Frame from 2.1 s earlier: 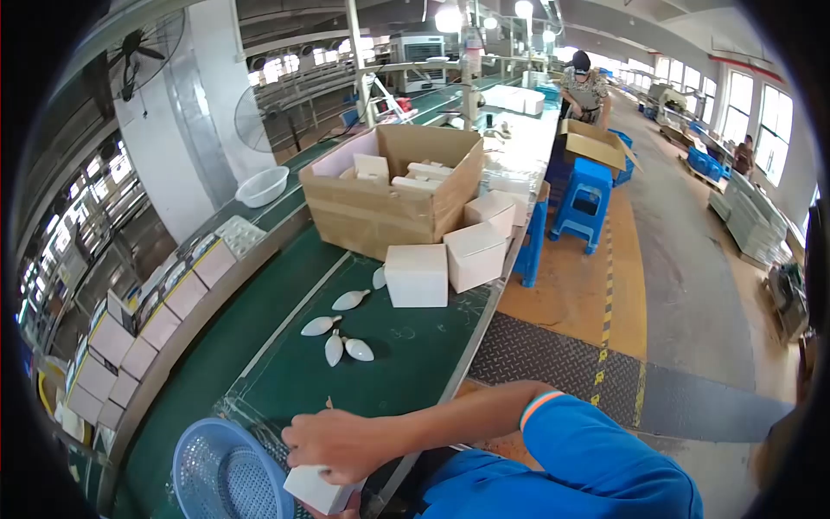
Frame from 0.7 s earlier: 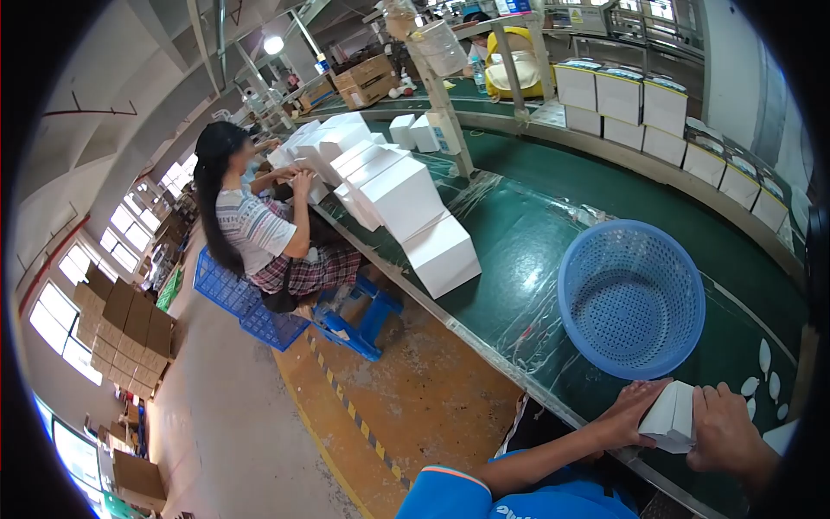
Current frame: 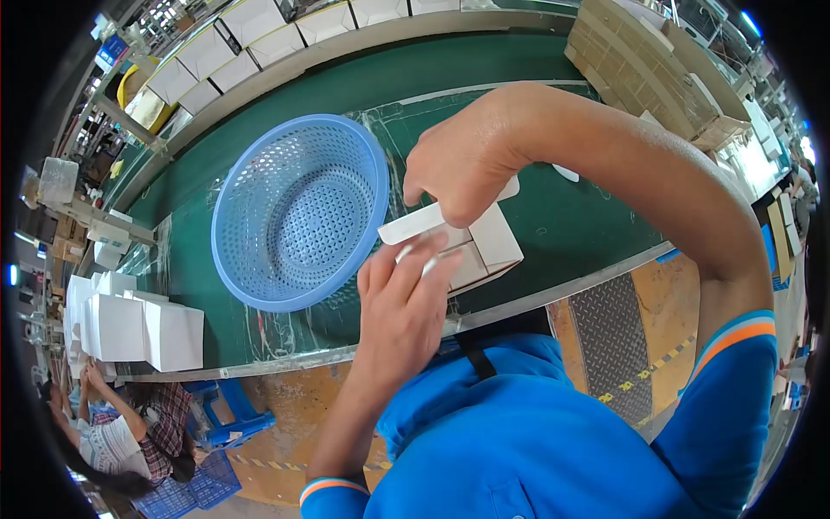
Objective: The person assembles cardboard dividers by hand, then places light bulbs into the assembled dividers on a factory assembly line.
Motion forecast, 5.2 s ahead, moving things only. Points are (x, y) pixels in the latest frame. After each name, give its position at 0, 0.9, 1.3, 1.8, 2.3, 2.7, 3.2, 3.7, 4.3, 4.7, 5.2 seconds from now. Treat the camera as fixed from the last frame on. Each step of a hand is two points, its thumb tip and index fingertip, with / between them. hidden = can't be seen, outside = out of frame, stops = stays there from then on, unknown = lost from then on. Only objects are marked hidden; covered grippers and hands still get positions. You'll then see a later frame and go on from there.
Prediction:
white cardboard box with six compartments: (464, 247) (451, 244) (477, 239) (513, 228) (512, 236) (521, 241) (508, 239) (505, 233) (494, 245) (493, 243) (485, 237)
small white and metal prying tool: hidden hidden hidden (519, 155) (548, 181) (570, 204) (596, 233) hidden hidden hidden hidden
left hand: (441, 290)/(452, 259) (401, 274)/(440, 249) (427, 307)/(429, 298) (529, 300)/(523, 319) (485, 185)/(517, 145) (497, 225)/(540, 162) (474, 330)/(474, 298) (477, 291)/(483, 183) (497, 300)/(434, 194) (496, 301)/(424, 202) (489, 281)/(420, 207)
right hand: (471, 204)/(446, 209) (516, 262)/(502, 254) (536, 207)/(528, 195) (498, 160)/(488, 140) (481, 163)/(469, 150) (547, 330)/(537, 312) (583, 240)/(567, 231) (558, 221)/(548, 197) (546, 206)/(537, 194) (539, 204)/(535, 196) (533, 205)/(527, 195)

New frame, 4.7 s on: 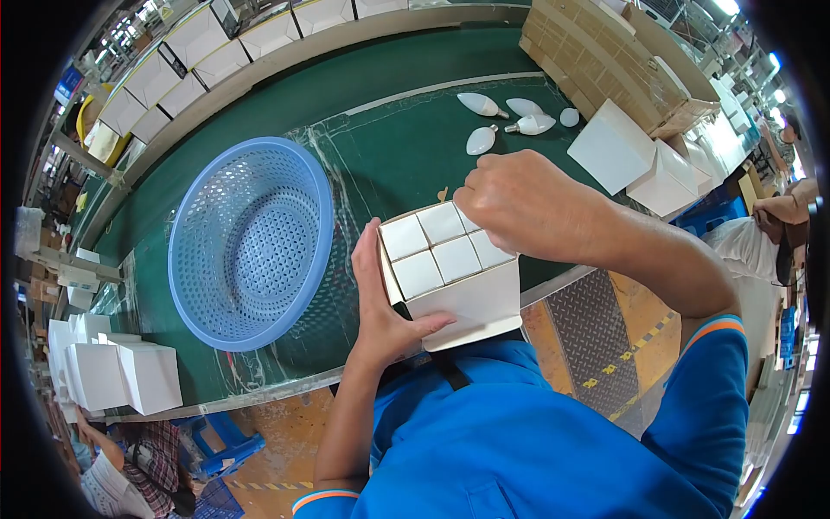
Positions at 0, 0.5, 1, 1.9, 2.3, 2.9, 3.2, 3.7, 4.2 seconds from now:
left hand: (457, 320)/(370, 225) (449, 297)/(369, 228) (456, 302)/(384, 235) (450, 307)/(385, 220) unknown
right hand: (494, 215)/(489, 207) (487, 217)/(480, 207) (498, 218)/(498, 213) (477, 225)/(453, 205) (475, 226)/(451, 206) (470, 228)/(447, 209) (465, 229)/(448, 214) (461, 227)/(439, 214) (463, 230)/(446, 221)

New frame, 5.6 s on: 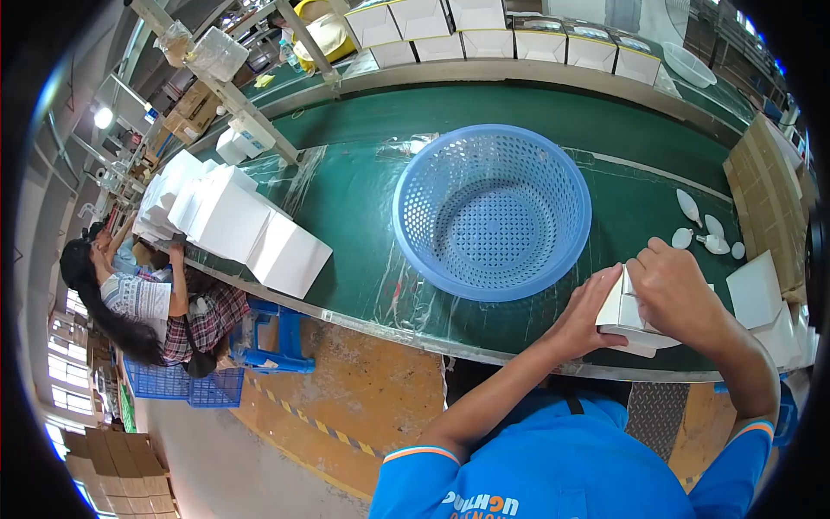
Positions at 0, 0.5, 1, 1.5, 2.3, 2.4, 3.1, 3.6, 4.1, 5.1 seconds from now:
white cardboard box with six compartments: (630, 315) (639, 312) (636, 311) (649, 309) stops
right hand: (644, 293)/(644, 284) (649, 294)/(643, 271) (688, 285)/(691, 275) (689, 343)/(694, 325) (692, 305)/(686, 282) (691, 302)/(686, 281) (689, 341)/(691, 329) (688, 332)/(693, 328) (687, 331)/(692, 323) (697, 322)/(699, 316)

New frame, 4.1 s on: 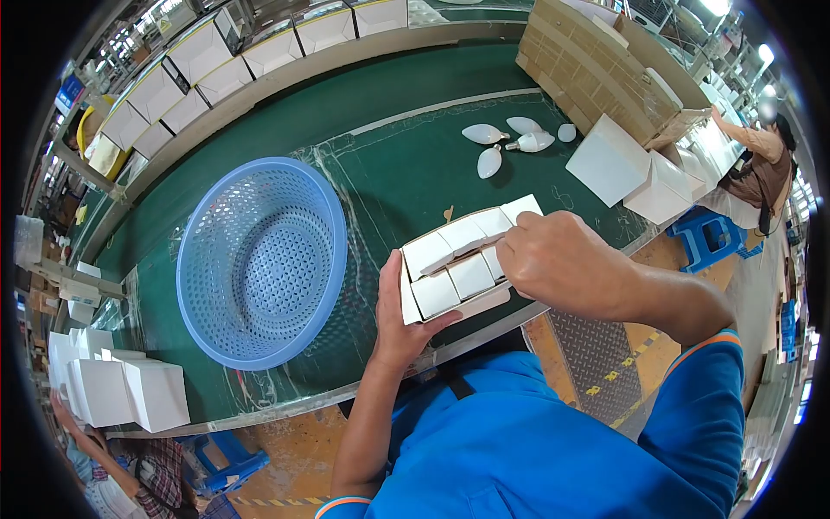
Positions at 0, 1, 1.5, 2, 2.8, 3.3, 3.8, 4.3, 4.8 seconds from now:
white cardboard box with six compartments: (463, 266) (458, 266) (456, 269) (451, 268) (441, 267) (438, 257) (441, 251) (459, 272) (442, 308)
small white and metal prying tool: hidden hidden hidden hidden hidden hidden (534, 253) (522, 217) hidden
left hand: (460, 314)/(396, 251) (462, 312)/(395, 248) (454, 314)/(387, 246) (459, 314)/(399, 249) (461, 316)/(400, 251) (455, 315)/(401, 251) (453, 310)/(396, 249) (455, 322)/(383, 250) (423, 379)/(337, 295)
right hand: (524, 267)/(524, 256) (529, 253)/(527, 246) (496, 282)/(491, 270) (494, 279)/(493, 270) (463, 305)/(468, 295) (465, 307)/(461, 293) (458, 303)/(461, 290) (505, 222)/(497, 213) (500, 274)/(477, 254)

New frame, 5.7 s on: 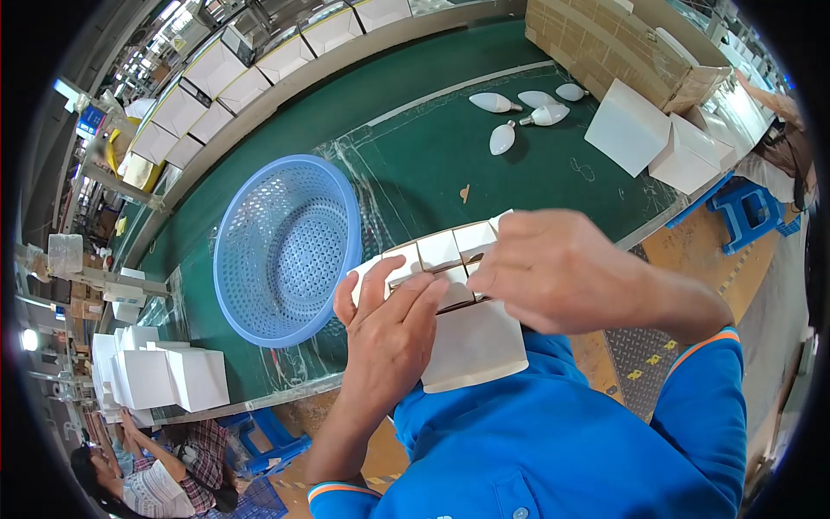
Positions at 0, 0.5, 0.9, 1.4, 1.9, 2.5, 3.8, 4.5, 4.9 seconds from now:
white cardboard box with six compartments: (450, 288) (454, 290) (458, 279) (458, 271) (462, 272) (469, 281) (455, 284) (464, 281) (469, 285)
left hand: (424, 305)/(438, 288) (441, 305)/(446, 277) (440, 304)/(445, 280) (447, 303)/(440, 273) (437, 258)/(434, 214) (445, 253)/(452, 215) (435, 262)/(445, 242) (430, 259)/(452, 242) (438, 265)/(436, 247)
right hand: (508, 283)/(491, 274) (506, 272)/(490, 252) (515, 262)/(517, 254) (502, 249)/(467, 218) (503, 250)/(485, 229) (501, 248)/(490, 229) (513, 244)/(474, 218) (505, 249)/(468, 225) (501, 248)/(463, 224)

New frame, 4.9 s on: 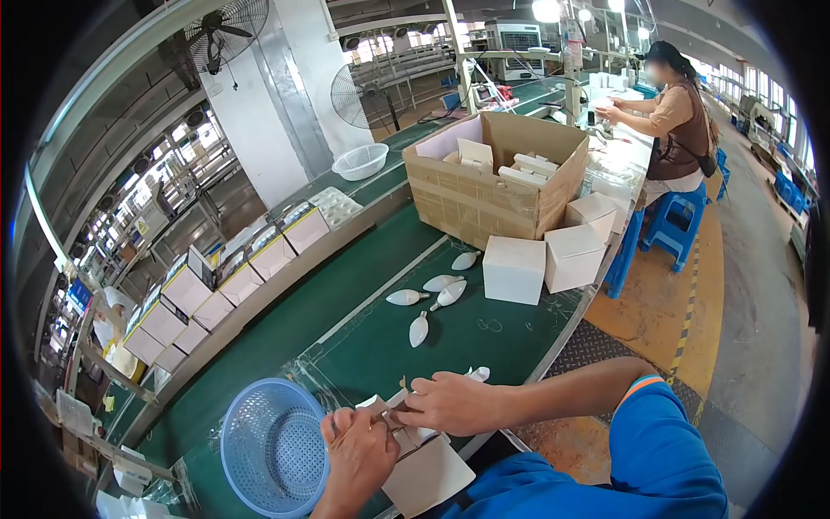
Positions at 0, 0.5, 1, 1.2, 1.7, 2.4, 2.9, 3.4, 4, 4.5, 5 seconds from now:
white cardboard box with six compartments: (412, 448) (416, 449) (407, 438) (402, 439) (395, 443) (397, 445) (400, 446) (394, 456) (391, 457) (396, 455) (397, 453)
left hand: (388, 441)/(382, 430) (393, 447)/(373, 410) (393, 438)/(380, 419) (386, 441)/(379, 419) (368, 456)/(355, 439) (364, 444)/(354, 421) (364, 440)/(358, 425) (351, 427)/(353, 416) (351, 418)/(342, 409) (361, 458)/(361, 451) (349, 465)/(360, 449)
right hand: (427, 418)/(394, 411) (423, 420)/(396, 415) (423, 411)/(396, 411) (424, 408)/(399, 406) (424, 412)/(401, 407) (425, 414)/(405, 407) (428, 413)/(406, 409) (386, 459)/(366, 455) (380, 450)/(377, 443) (391, 441)/(390, 435) (395, 435)/(383, 431)

